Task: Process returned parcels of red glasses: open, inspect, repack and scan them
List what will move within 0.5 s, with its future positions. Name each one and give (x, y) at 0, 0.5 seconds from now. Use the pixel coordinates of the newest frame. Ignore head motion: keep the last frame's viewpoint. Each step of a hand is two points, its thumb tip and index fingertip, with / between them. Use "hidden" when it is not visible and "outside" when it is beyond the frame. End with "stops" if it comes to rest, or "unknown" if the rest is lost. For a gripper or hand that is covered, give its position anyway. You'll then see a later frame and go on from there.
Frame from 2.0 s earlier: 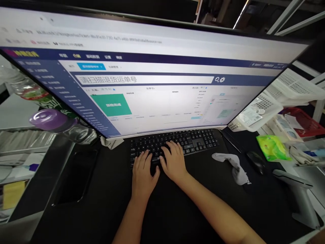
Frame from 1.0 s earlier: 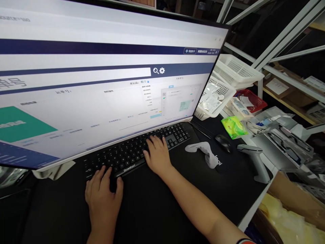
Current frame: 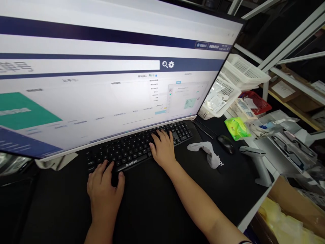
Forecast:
left hand: (122, 171)/(115, 159) (134, 161)/(124, 149)

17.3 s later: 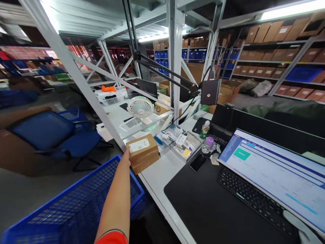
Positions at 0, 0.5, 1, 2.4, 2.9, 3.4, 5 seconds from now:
small brown cardboard parcel with white label: (142, 149) (145, 150) (161, 160) (231, 237) (241, 238) (252, 239) (197, 146)
left hand: (130, 146)/(133, 149) (142, 151)/(143, 153) (158, 174)/(159, 170) outside/(222, 226) outside/(227, 223) outside/(244, 233) (203, 153)/(202, 145)

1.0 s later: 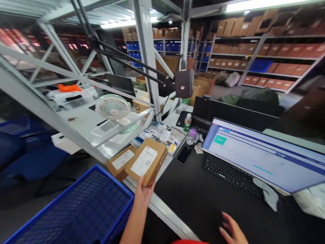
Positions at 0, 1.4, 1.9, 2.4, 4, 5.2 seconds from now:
small brown cardboard parcel with white label: (146, 161) (237, 224) (244, 224) (256, 224) (192, 144) (193, 145)
left hand: (144, 176)/(145, 172) (227, 224)/(210, 207) (234, 228)/(213, 204) (252, 239)/(227, 208) (186, 147)/(184, 139) (184, 147)/(185, 144)

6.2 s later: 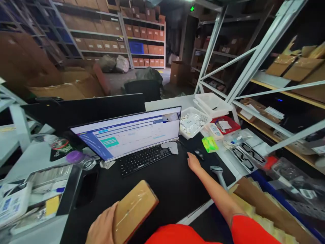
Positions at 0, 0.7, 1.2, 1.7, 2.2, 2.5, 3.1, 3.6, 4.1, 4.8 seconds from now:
small brown cardboard parcel with white label: (134, 210) (136, 208) (127, 211) (130, 209) (138, 205) (138, 205) (136, 206) (135, 216) (138, 205) (136, 218)
black utility knife: hidden (187, 158) (119, 204) (118, 211) (160, 198) (163, 180) (154, 179) (155, 180) (162, 181) (165, 197)
left hand: (120, 235)/(118, 205) (128, 229)/(135, 216) (127, 230)/(134, 219) (127, 229)/(131, 222) (125, 222)/(130, 205) (124, 216)/(132, 206) (133, 227)/(130, 222) (134, 241)/(134, 222) (138, 206)/(141, 184) (140, 204)/(143, 190)
right hand: (189, 158)/(188, 153) (187, 161)/(186, 159) (128, 205)/(121, 201) (126, 211)/(120, 208) (173, 197)/(164, 194) (164, 187)/(161, 178) (148, 189)/(150, 179) (149, 189)/(152, 180) (164, 187)/(160, 183) (171, 197)/(166, 192)

